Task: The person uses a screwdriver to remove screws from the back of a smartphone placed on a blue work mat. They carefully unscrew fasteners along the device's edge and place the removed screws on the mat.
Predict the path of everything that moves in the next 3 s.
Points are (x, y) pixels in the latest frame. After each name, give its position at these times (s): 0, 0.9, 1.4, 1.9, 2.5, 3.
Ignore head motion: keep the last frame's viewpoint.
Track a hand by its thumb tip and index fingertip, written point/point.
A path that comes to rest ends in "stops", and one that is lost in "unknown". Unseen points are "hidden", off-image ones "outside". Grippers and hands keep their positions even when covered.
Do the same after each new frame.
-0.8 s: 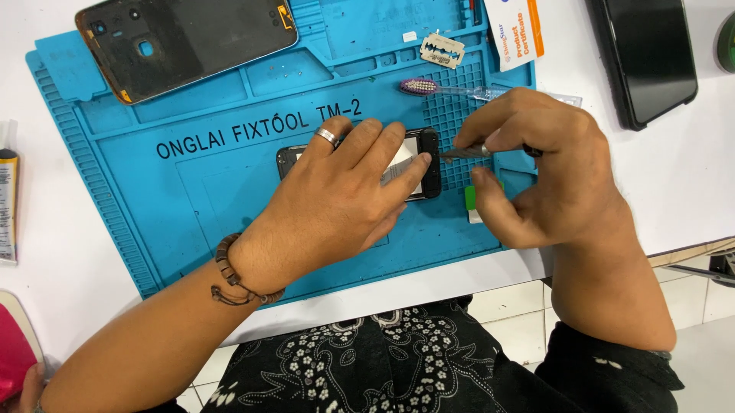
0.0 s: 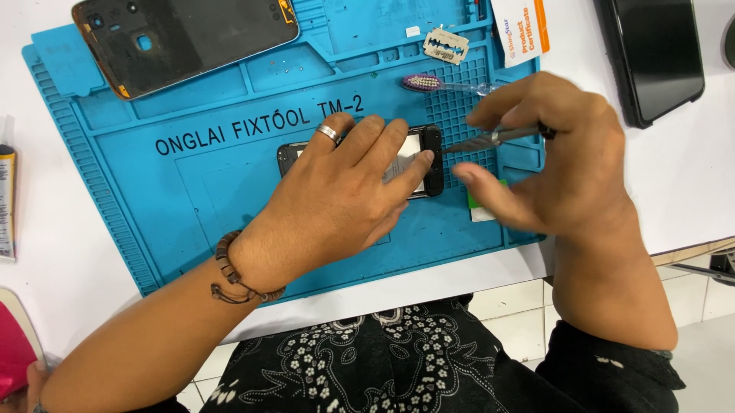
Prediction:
right hand: (456, 177)/(509, 126) (463, 143)/(506, 138) (456, 148)/(521, 124) (467, 164)/(513, 120) (478, 155)/(512, 124) (487, 149)/(517, 128)

